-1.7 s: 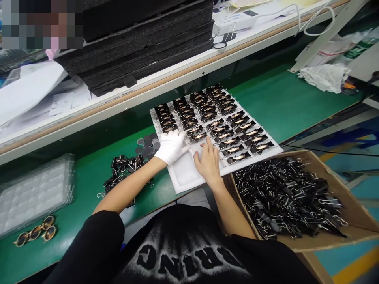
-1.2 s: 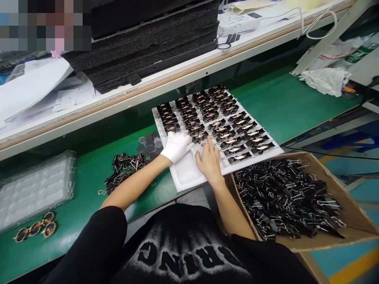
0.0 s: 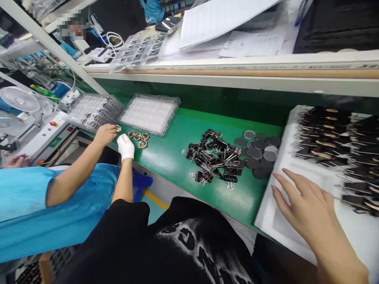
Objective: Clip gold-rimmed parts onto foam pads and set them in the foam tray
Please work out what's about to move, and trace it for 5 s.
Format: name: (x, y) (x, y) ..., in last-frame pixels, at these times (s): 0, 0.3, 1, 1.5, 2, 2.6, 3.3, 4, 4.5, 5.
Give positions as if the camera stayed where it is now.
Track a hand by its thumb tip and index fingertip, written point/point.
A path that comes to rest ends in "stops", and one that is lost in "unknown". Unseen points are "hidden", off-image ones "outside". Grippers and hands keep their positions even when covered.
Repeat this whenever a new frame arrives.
gold-rimmed round part: (118, 129) (118, 129) (118, 129) (134, 135) (173, 149) (182, 167) (272, 184) (262, 191) (258, 187) (296, 189)
gold-rimmed round part: (143, 144) (143, 144) (159, 145) (180, 146) stops
gold-rimmed round part: (145, 137) (145, 137) (187, 142) (187, 139) stops
dark round foam pad: hidden hidden hidden hidden hidden (251, 159) (244, 175) (248, 188) (235, 181) (272, 185)
black binder clip: hidden hidden hidden hidden hidden hidden hidden hidden (228, 156) (255, 173)
left hand: (127, 134)/(133, 134) (139, 131)/(134, 130) (183, 138)/(177, 132) (139, 133)/(135, 129) (181, 155)/(179, 151) (180, 167)/(181, 158) (238, 177)/(248, 161) (210, 161)/(207, 151) (228, 163)/(239, 146) (256, 185)/(231, 178)
right hand: (275, 188)/(272, 174) (263, 186)/(259, 174) (262, 188)/(259, 177) (263, 187)/(258, 177) (264, 187)/(259, 176) (257, 162)/(254, 160) (248, 178)/(250, 171) (250, 189)/(247, 184) (237, 184)/(230, 178) (280, 183)/(264, 180)

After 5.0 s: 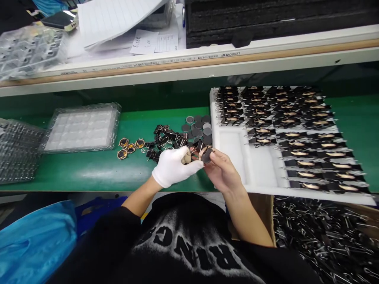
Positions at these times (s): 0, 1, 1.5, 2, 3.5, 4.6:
gold-rimmed round part: (205, 155) (214, 150) (211, 152) (220, 153) (207, 167) (217, 169)
dark round foam pad: (207, 156) (214, 150) (210, 153) (220, 153) (207, 167) (216, 170)
black binder clip: (196, 152) (195, 154) (201, 158) (217, 162) hidden (226, 168)
black binder clip: hidden hidden hidden (182, 146) (192, 159) (204, 169)
left hand: (199, 161)/(183, 165) (193, 163)/(184, 170) (197, 166)/(192, 174) (180, 150)/(179, 150) (192, 167)/(172, 167) (198, 175)/(182, 176)
right hand: (209, 153)/(202, 155) (215, 149)/(211, 149) (211, 153)/(209, 149) (221, 148)/(216, 152) (204, 168)/(198, 165) (213, 174)/(208, 173)

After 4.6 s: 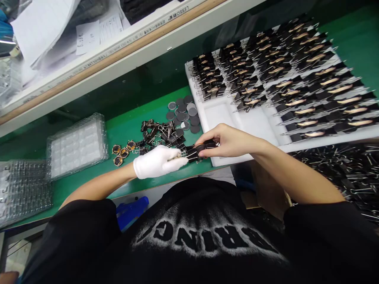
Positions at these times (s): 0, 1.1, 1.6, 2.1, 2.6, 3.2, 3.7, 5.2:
gold-rimmed round part: (202, 148) (258, 103) (257, 109) stops
gold-rimmed round part: (118, 161) (118, 161) (118, 161) (118, 161) (120, 163) (140, 156) (177, 145) (181, 148)
dark round foam pad: hidden hidden hidden hidden hidden (186, 123) (177, 145) (181, 148)
black binder clip: (210, 144) (269, 100) (268, 106) (264, 109) stops
black binder clip: (192, 152) (248, 106) (248, 111) (245, 114) stops
left hand: (187, 160)/(172, 165) (254, 109)/(241, 107) (252, 114)/(240, 113) (217, 136)/(212, 125) (127, 163)/(112, 156) (150, 159)/(129, 144) (184, 151)/(172, 125) (143, 140)/(141, 143)
right hand: (200, 155)/(196, 155) (257, 142)/(255, 136) (252, 139)/(249, 136) (248, 143)/(247, 136) (203, 137)/(199, 131) (184, 126)/(187, 126) (191, 151)/(175, 149) (180, 147)/(178, 144)

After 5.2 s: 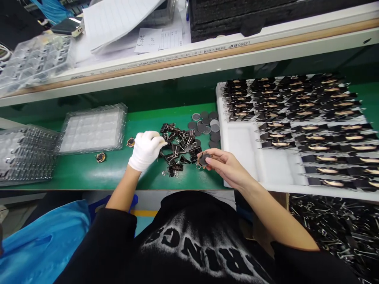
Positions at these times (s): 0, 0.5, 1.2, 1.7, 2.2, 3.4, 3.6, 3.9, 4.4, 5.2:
gold-rimmed round part: (203, 159) (197, 163) (219, 147) (221, 148) (204, 158) (220, 162) (219, 164) (219, 164) (269, 160) (289, 152)
dark round foam pad: (204, 159) (198, 161) (219, 146) (221, 148) (204, 157) (220, 161) (219, 163) (219, 164) hidden hidden
black binder clip: (288, 144) (288, 144) (288, 144) (288, 144) (288, 144) (288, 144) (288, 144) (288, 144) (265, 159) (296, 152)
black binder clip: (268, 144) (268, 144) (268, 144) (268, 144) (268, 144) (268, 144) (268, 144) (268, 144) (245, 158) (274, 151)
black binder clip: (166, 144) (185, 158) (204, 153) (213, 151) (202, 165) (229, 160) (229, 161) (231, 163) hidden hidden
black binder clip: hidden hidden hidden hidden (180, 144) (205, 164) (208, 165) (210, 165) hidden hidden
left hand: (164, 140)/(160, 142) (183, 151)/(176, 157) (199, 156)/(186, 163) (191, 153)/(190, 157) (178, 140)/(174, 148) (200, 171)/(184, 171) (203, 172)/(187, 172) (204, 172)/(191, 170) (258, 159)/(242, 166) (278, 156)/(267, 148)
right hand: (205, 159)/(201, 155) (197, 166)/(193, 163) (222, 146)/(219, 143) (223, 146)/(220, 143) (203, 155)/(197, 152) (216, 167)/(212, 163) (216, 169)/(210, 164) (218, 169)/(212, 164) (261, 168)/(288, 156) (269, 177)/(269, 169)

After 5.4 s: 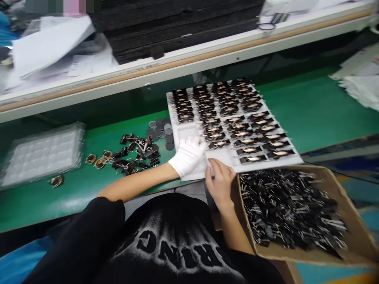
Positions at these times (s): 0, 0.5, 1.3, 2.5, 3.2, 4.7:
gold-rimmed round part: (100, 163) (97, 164) (109, 170) (130, 164) (141, 162) (150, 164)
dark round foam pad: hidden (165, 149) (169, 149) (130, 165) (140, 163) (148, 165)
left hand: (206, 156)/(203, 147) (100, 162)/(98, 157) (112, 176)/(106, 166) (123, 162)/(129, 155) (137, 160)/(143, 156) (152, 171)/(135, 178)
right hand: (210, 167)/(209, 160) (182, 163)/(180, 158) (170, 148)/(174, 152) (134, 162)/(139, 168) (138, 164)/(141, 160) (151, 166)/(151, 163)

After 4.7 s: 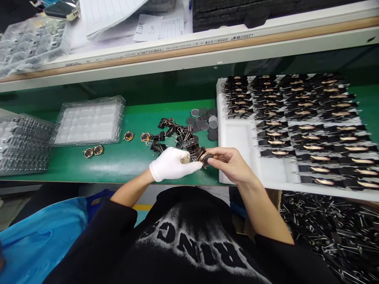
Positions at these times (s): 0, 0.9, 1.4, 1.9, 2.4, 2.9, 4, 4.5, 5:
gold-rimmed round part: (205, 157) (215, 158) (220, 151) (214, 146) (202, 151) (194, 155) (214, 153) (213, 155) (258, 161)
dark round foam pad: (207, 159) (216, 158) (221, 151) (215, 146) (202, 151) hidden (215, 154) (214, 156) hidden
black binder clip: (197, 155) (204, 161) (211, 151) (221, 139) (211, 147) (201, 155) (224, 150) (222, 153) (272, 165)
black binder clip: hidden hidden hidden (178, 147) (178, 144) (183, 151) (203, 158) (205, 159) (248, 158)
left hand: (201, 164)/(180, 166) (199, 168)/(182, 172) (187, 154)/(183, 149) (173, 146)/(180, 142) (175, 147)/(176, 142) (184, 147)/(187, 138) (199, 163)/(191, 172) (201, 165)/(191, 172) (254, 162)/(246, 159)
right hand: (206, 160)/(203, 156) (213, 160)/(210, 155) (217, 154)/(215, 143) (215, 146)/(213, 143) (203, 153)/(206, 146) (190, 164)/(189, 153) (213, 154)/(215, 149) (212, 156)/(214, 153) (267, 172)/(305, 161)

